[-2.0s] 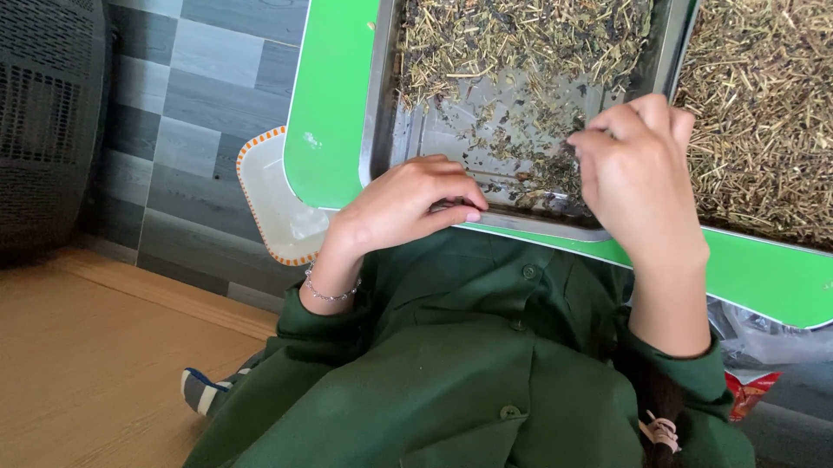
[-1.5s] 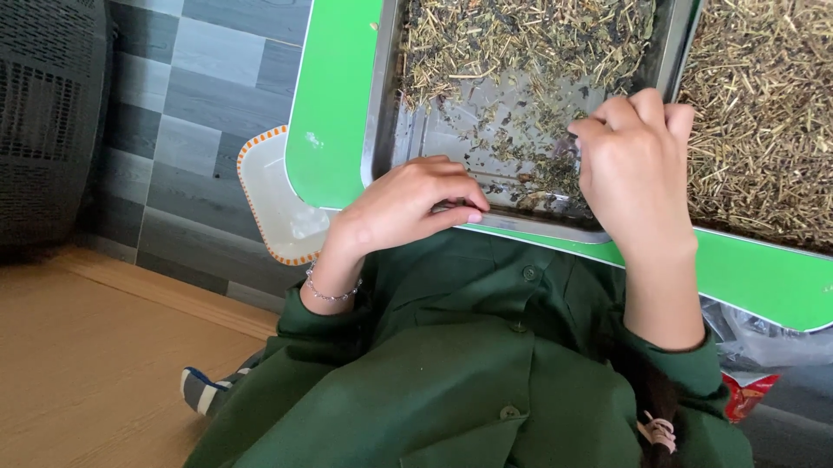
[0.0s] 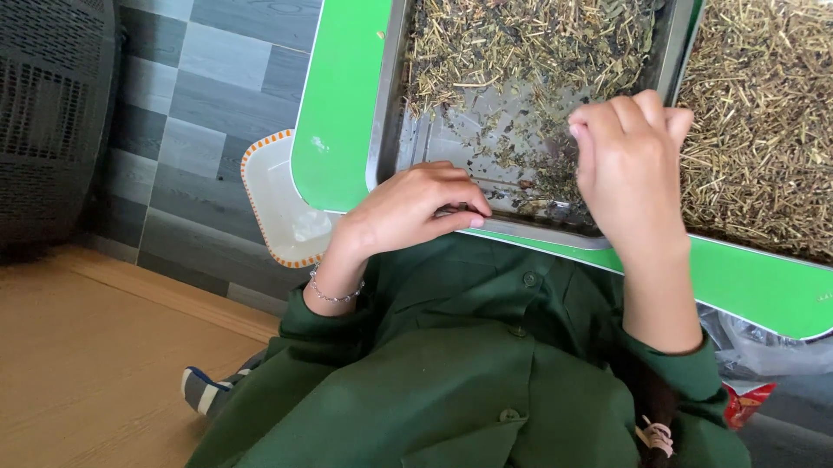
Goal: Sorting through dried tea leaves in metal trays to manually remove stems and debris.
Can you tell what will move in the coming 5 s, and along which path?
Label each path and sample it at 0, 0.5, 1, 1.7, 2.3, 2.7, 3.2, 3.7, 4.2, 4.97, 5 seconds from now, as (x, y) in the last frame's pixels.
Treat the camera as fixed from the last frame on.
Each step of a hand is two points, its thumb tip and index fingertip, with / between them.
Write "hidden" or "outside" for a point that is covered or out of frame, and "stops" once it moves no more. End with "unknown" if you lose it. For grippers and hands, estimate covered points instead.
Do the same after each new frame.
small tea stem: hidden hidden (577, 153) (598, 157) (590, 181) (600, 183) (704, 148) hidden hidden hidden hidden
left hand: (482, 223)/(485, 219) (484, 224)/(486, 218) (483, 222)/(485, 218) (484, 223)/(486, 217) (483, 223)/(487, 217) (483, 223)/(487, 217) (482, 224)/(484, 216) (488, 166)/(479, 137) (470, 158)/(493, 142) (444, 143)/(476, 116) (445, 144)/(480, 116)
right hand: (581, 120)/(577, 131) (547, 142)/(563, 156) (587, 155)/(587, 151) (609, 156)/(614, 145) (593, 184)/(616, 159) (599, 183)/(619, 174) (719, 142)/(719, 154) (556, 162)/(544, 137) (556, 157)/(542, 131) (545, 155)/(524, 119) (546, 158)/(522, 121)

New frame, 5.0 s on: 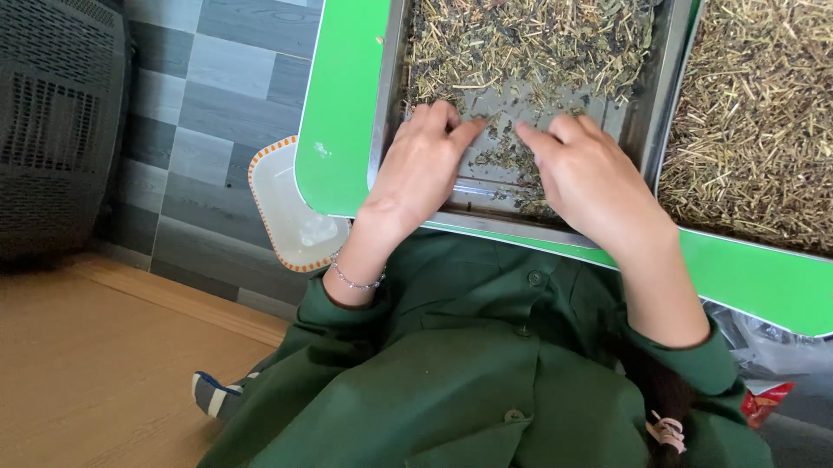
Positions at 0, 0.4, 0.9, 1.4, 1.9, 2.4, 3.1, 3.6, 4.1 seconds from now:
left hand: (446, 146)/(480, 118) (478, 164)/(512, 142) (449, 151)/(485, 113) (457, 142)/(467, 126) (466, 150)/(480, 130) (470, 167)/(492, 156) (455, 162)/(496, 136) (462, 184)/(513, 165) (485, 181)/(513, 164)
right hand: (546, 159)/(522, 123) (543, 155)/(519, 110) (531, 152)/(515, 109) (537, 171)/(515, 147) (518, 171)/(497, 144) (525, 184)/(503, 175) (552, 159)/(532, 152) (550, 147)/(505, 112) (535, 141)/(533, 139)

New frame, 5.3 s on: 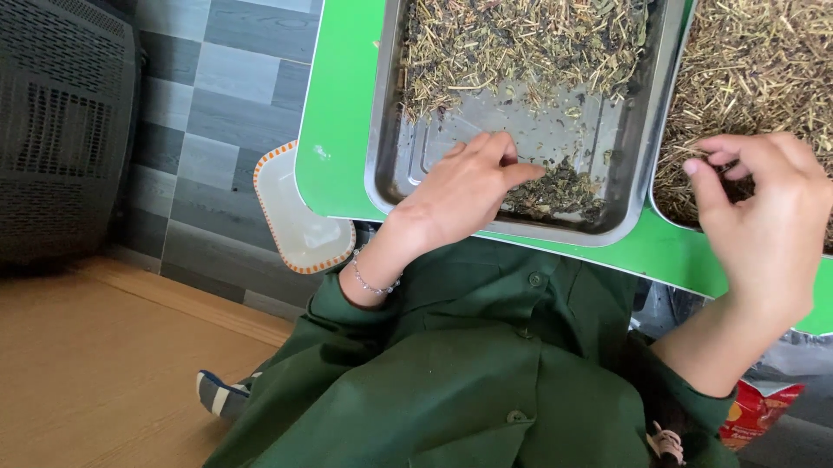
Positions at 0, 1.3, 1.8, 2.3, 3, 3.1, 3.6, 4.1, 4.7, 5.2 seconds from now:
small tea stem: hidden hidden hidden hidden (539, 121) (537, 124) (583, 110) (615, 138) (658, 156) (698, 167)
left hand: (489, 182)/(542, 168) (513, 179)/(537, 154) (514, 182)/(555, 168) (494, 180)/(544, 164) (485, 165)/(503, 144) (486, 166)/(506, 146) (495, 169)/(514, 155) stops
right hand: (697, 162)/(704, 145) (581, 187)/(561, 175) (589, 173)/(565, 155) (565, 136)/(552, 87) (554, 132)/(543, 118) (549, 129)/(546, 132) (590, 117)/(580, 92) (625, 132)/(622, 132) (668, 145)/(651, 134) (714, 149)/(709, 151)

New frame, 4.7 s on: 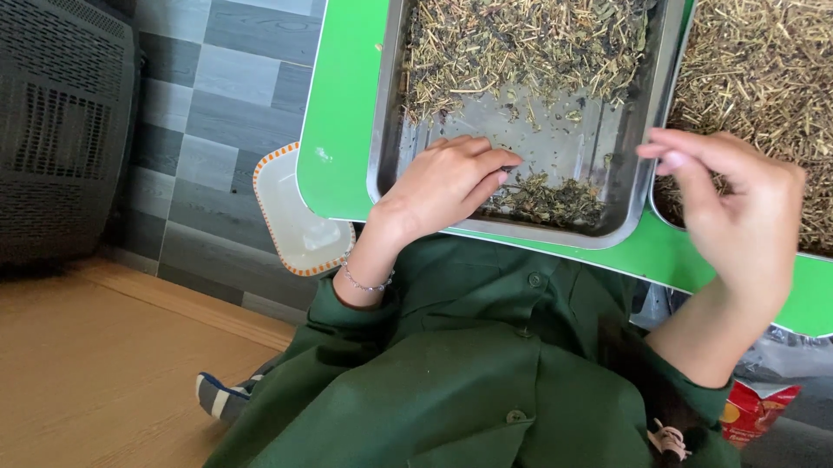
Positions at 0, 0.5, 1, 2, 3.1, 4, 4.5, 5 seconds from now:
small tea stem: (661, 160) (699, 171) (724, 169) hidden hidden hidden hidden hidden
left hand: (501, 175)/(519, 161) (498, 175)/(516, 161) (498, 174)/(515, 161) (497, 175)/(515, 161) (485, 166)/(500, 152) (484, 167)/(501, 154) (487, 173)/(501, 158) (498, 170)/(510, 150)
right hand: (670, 149)/(654, 138) (715, 153)/(710, 155) (740, 150)/(741, 154) (565, 158)/(549, 135) (701, 147)/(696, 133) (655, 134)/(650, 96) (635, 128)/(576, 83) (619, 138)/(563, 104)

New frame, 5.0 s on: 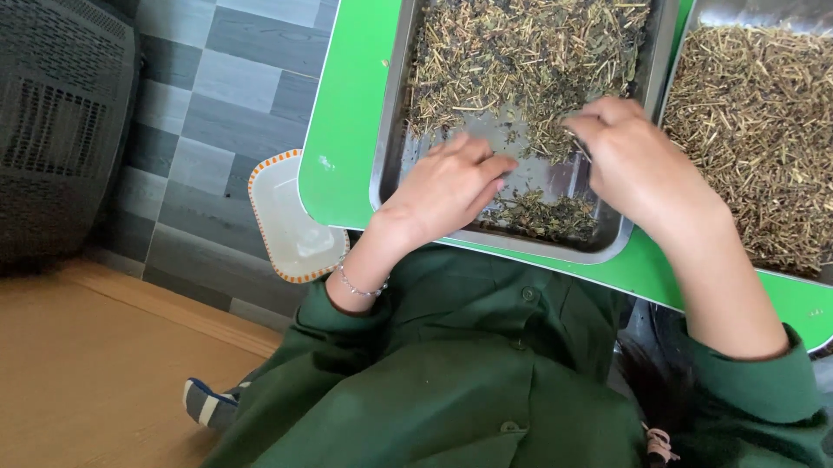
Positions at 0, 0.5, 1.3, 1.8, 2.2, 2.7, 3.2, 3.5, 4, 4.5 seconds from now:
small tea stem: hidden hidden hidden hidden hidden hidden hidden (524, 160) (538, 152) (536, 145)
left hand: (498, 183)/(510, 164) (495, 169)/(522, 144) (488, 161)/(516, 152) (486, 163)/(513, 151) (502, 160)/(510, 163) (502, 156)/(512, 158) (469, 162)/(515, 146) (493, 172)/(498, 171) (498, 155)/(503, 156) (518, 150)/(524, 147)
right hand: (613, 158)/(562, 123) (582, 161)/(585, 150) (600, 161)/(593, 173) (709, 156)/(698, 152) (645, 156)/(649, 139) (629, 153)/(618, 145) (582, 141)/(584, 142) (529, 161)/(527, 161) (545, 145)/(537, 151) (555, 146)/(544, 143)

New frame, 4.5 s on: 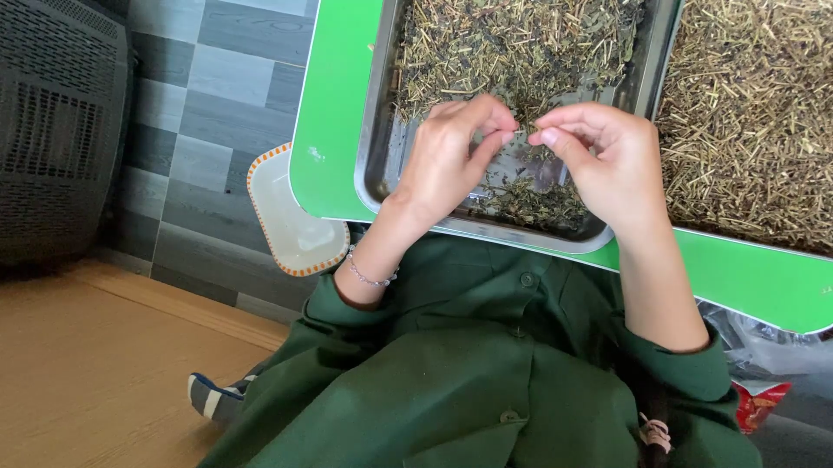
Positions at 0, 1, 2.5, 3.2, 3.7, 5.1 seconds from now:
small tea stem: (526, 129) (704, 140) hidden hidden hidden hidden
small tea stem: hidden hidden (556, 142) (559, 154) (551, 167) hidden
left hand: (507, 134)/(513, 131) (493, 142)/(494, 139) (458, 142)/(502, 141) (511, 152)/(512, 161) (546, 174)/(542, 170) (501, 145)/(509, 150)
right hand: (546, 129)/(534, 126) (717, 149)/(719, 141) (564, 140)/(569, 149) (571, 154)/(576, 164) (562, 164)/(561, 167) (563, 136)/(562, 146)

